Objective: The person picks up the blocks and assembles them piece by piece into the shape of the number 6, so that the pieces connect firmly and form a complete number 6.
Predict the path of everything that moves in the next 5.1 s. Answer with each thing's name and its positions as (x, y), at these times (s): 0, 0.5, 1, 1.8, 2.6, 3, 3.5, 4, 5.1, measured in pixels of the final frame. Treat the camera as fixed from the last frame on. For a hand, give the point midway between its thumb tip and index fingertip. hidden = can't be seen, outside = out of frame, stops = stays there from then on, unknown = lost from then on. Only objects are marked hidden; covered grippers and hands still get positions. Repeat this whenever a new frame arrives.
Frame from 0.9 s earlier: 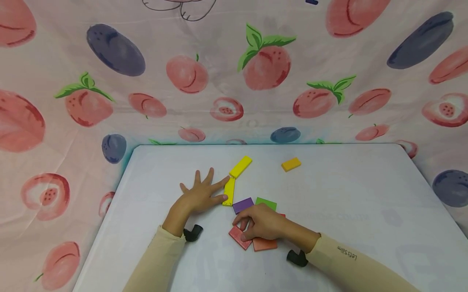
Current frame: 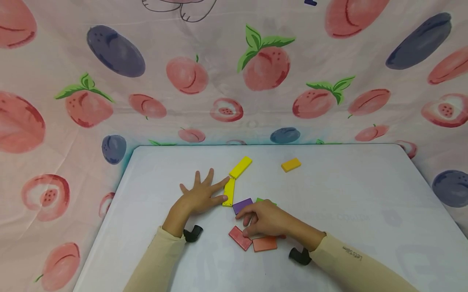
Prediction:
orange-yellow rectangular block: (291, 165) (291, 165) (291, 165) (291, 165) (292, 166) (292, 169) (290, 175) (283, 181) (259, 201)
right hand: (241, 227) (251, 209) (268, 184) (289, 162) (293, 165) (293, 173) (289, 177) (281, 182) (257, 198)

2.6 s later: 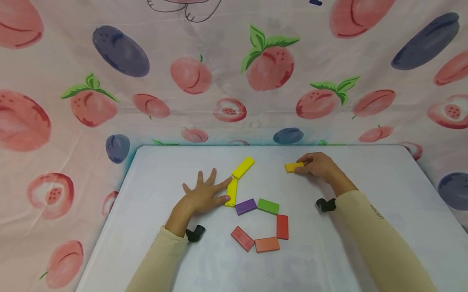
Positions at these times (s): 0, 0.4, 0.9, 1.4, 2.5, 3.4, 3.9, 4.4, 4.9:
orange-yellow rectangular block: (295, 167) (295, 169) (293, 175) (286, 182) (262, 202) (249, 211) (239, 214) (231, 216) (230, 216)
right hand: (297, 166) (296, 174) (292, 178) (284, 183) (260, 199) (247, 207) (239, 210) (231, 213) (229, 213)

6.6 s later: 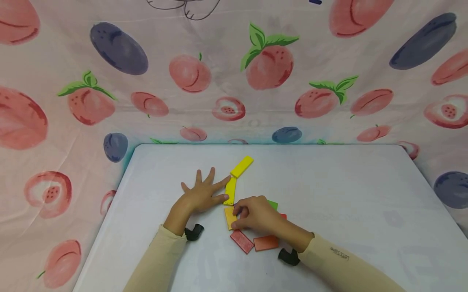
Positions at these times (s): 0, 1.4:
right hand: (234, 221) (248, 237)

